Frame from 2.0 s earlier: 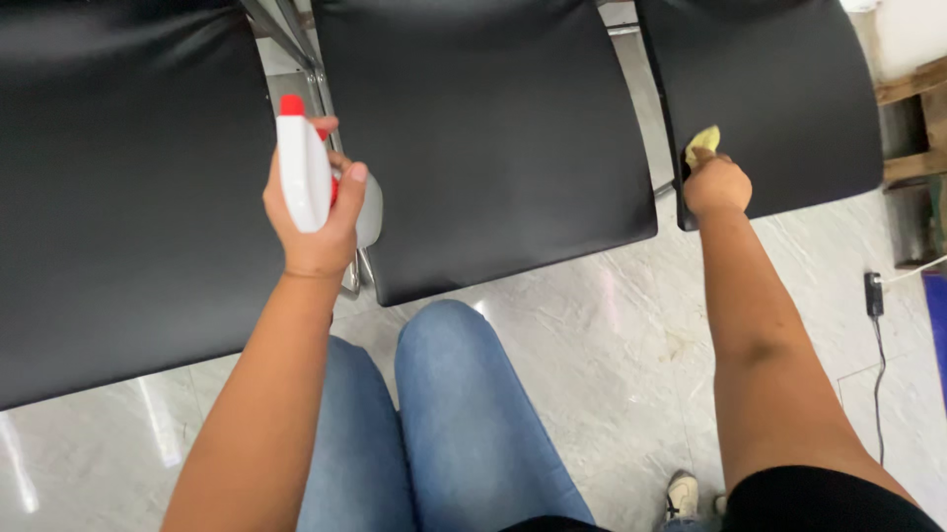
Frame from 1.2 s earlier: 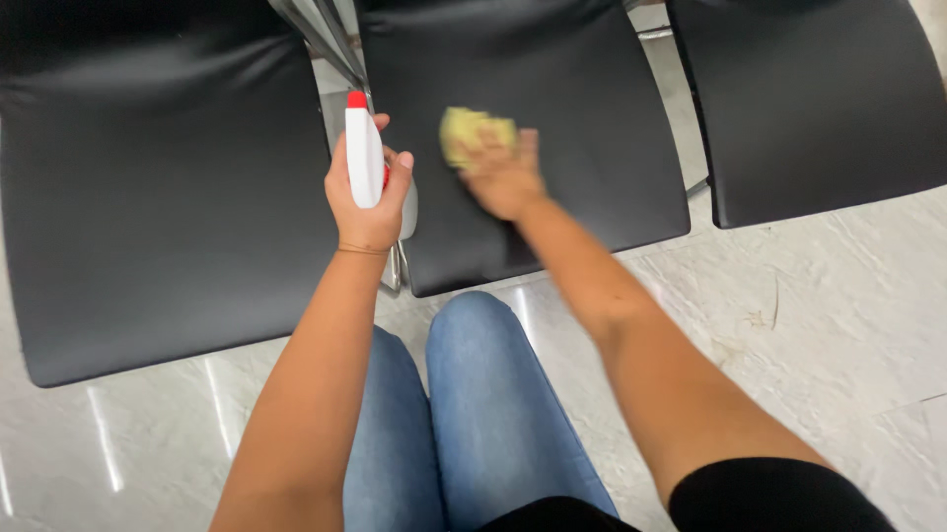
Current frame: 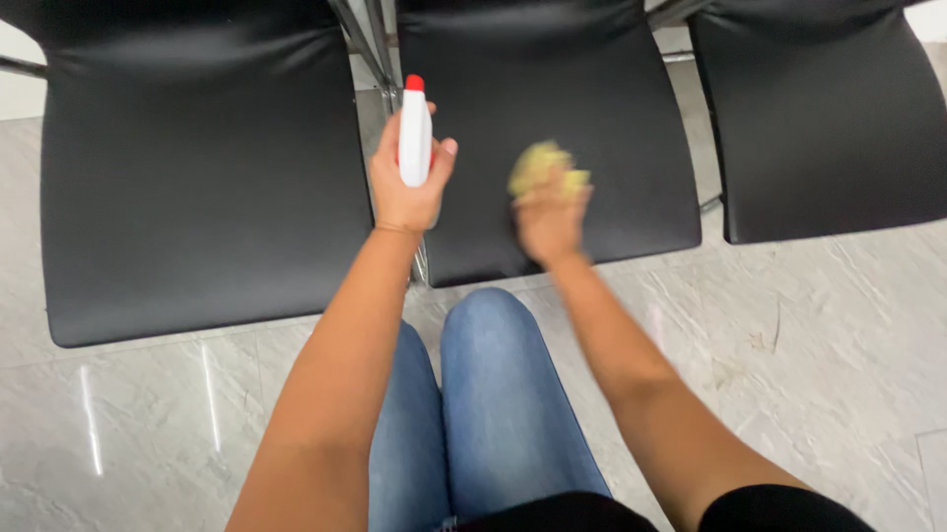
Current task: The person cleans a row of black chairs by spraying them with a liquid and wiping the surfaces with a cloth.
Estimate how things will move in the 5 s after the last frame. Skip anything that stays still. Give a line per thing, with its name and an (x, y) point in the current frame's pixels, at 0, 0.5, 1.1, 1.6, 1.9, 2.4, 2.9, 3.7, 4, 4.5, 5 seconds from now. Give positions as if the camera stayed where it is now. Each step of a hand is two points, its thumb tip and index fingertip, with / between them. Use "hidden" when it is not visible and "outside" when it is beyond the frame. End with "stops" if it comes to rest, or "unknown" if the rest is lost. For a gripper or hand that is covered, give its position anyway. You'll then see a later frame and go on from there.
white spray bottle with red nozzle: (416, 143) (386, 149) (406, 146) (410, 153) (408, 153) (414, 147) (413, 151) (410, 142) (404, 137) (405, 145) (409, 148)
yellow cloth: (546, 173) (517, 54) (616, 224) (585, 134) (477, 165) (650, 209) (642, 211) (523, 146) (513, 204) (477, 142) (469, 202)
left hand: (451, 145)/(428, 107) (425, 142)/(402, 105) (442, 144)/(423, 107) (443, 149)/(424, 113) (442, 151)/(423, 117) (445, 145)/(429, 115) (446, 149)/(428, 118) (444, 144)/(424, 111) (440, 143)/(417, 104) (444, 149)/(423, 110) (443, 153)/(424, 115)
right hand: (521, 206)/(537, 173) (493, 78)/(503, 48) (586, 236)/(612, 208) (550, 150)/(574, 124) (464, 192)/(460, 159) (613, 216)/(650, 194) (619, 235)/(629, 216) (495, 176)/(508, 136) (478, 244)/(498, 194) (449, 173)/(453, 132) (447, 244)/(448, 199)

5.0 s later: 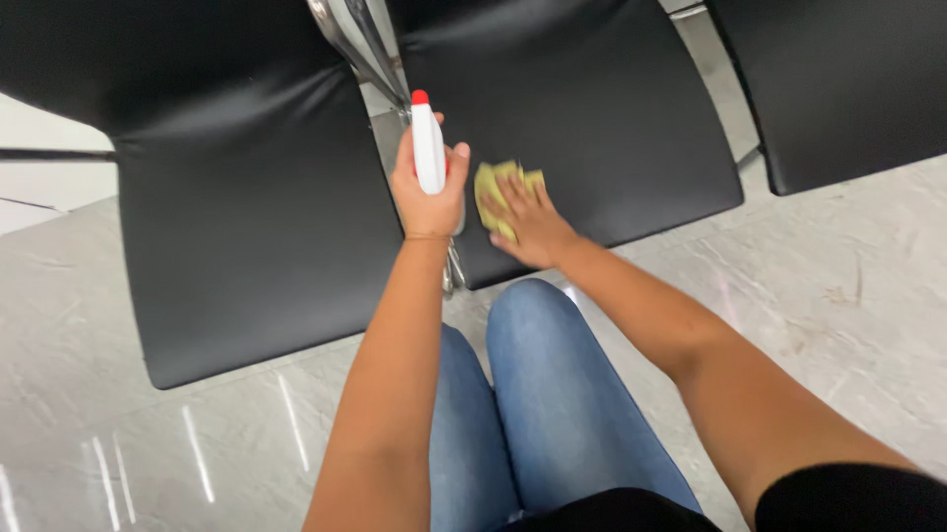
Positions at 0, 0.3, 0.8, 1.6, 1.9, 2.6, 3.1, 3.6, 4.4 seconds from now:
white spray bottle with red nozzle: (432, 154) (425, 160) (442, 143) (439, 136) (427, 139) (432, 135) (430, 142) (434, 141) (414, 154)
yellow cloth: (506, 194) (694, 169) (502, 183) (506, 158) (530, 101) (536, 184) (726, 124) (492, 150) (575, 157)
left hand: (466, 150)/(440, 117) (456, 146)/(432, 117) (476, 145)/(436, 111) (471, 136)/(432, 106) (463, 136)/(435, 104) (467, 130)/(438, 99) (461, 131)/(436, 103) (469, 135)/(442, 105) (446, 133)/(418, 105)
right hand: (492, 239)/(485, 195) (658, 201)/(672, 159) (473, 222)/(470, 182) (477, 191)/(484, 151) (513, 138)/(515, 101) (516, 225)/(513, 185) (692, 144)/(715, 111) (478, 180)/(469, 145) (549, 197)/(554, 162)

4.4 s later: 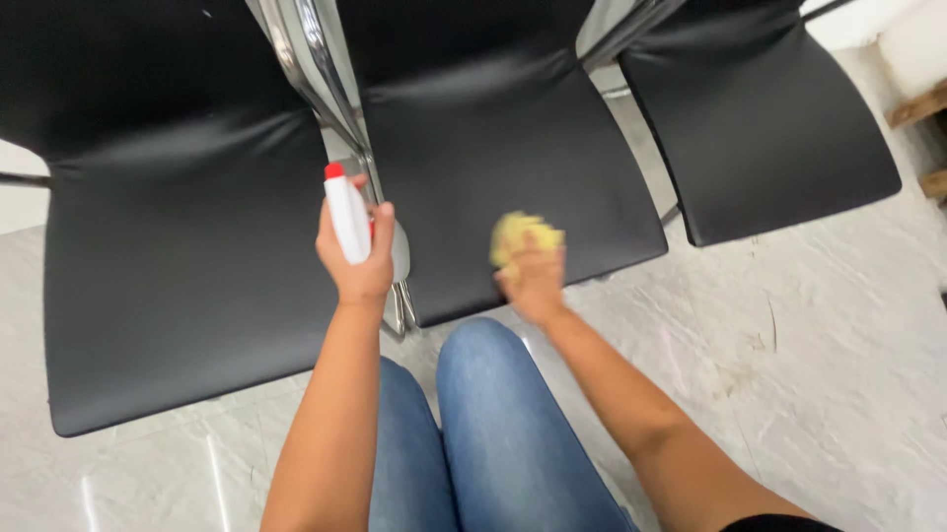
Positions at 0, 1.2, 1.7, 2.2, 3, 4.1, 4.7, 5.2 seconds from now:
white spray bottle with red nozzle: (355, 223) (423, 191) (420, 187) (412, 173) (432, 171) (437, 183) (417, 192) (370, 191)
yellow cloth: (525, 241) (532, 202) (560, 159) (603, 203) (602, 134) (667, 222) (608, 240) (450, 195)
left hand: (389, 206)/(363, 178) (452, 183)/(427, 157) (450, 179)/(428, 152) (441, 161)/(413, 133) (464, 166)/(427, 141) (467, 181)/(436, 161) (445, 181)/(418, 158) (396, 176)/(370, 154)
right hand: (500, 276)/(506, 243) (507, 230)/(520, 199) (538, 182)/(544, 152) (565, 222)/(599, 192) (577, 155)/(590, 125) (635, 231)/(661, 203) (597, 269)/(595, 238) (444, 226)/(436, 194)

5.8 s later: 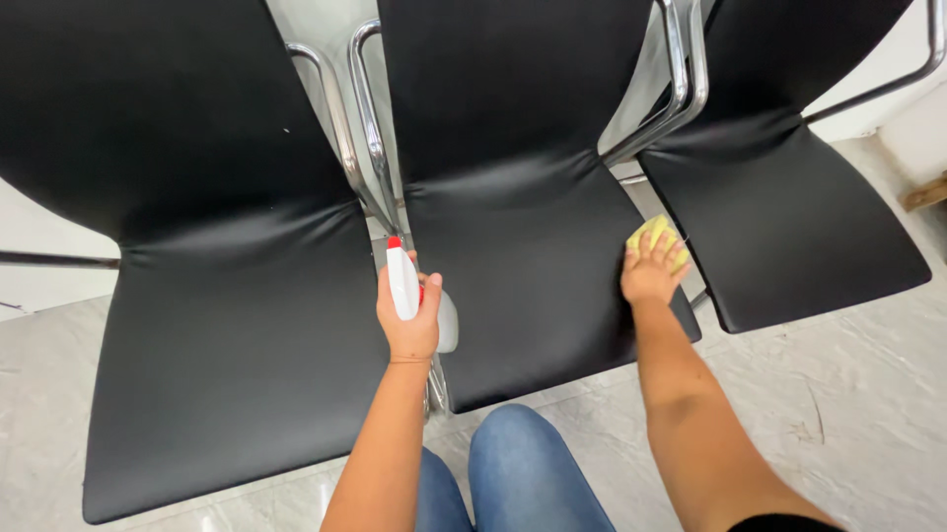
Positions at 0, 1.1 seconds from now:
yellow cloth: (657, 242) (654, 261)
right hand: (627, 250)/(645, 229) (629, 273)/(645, 249)

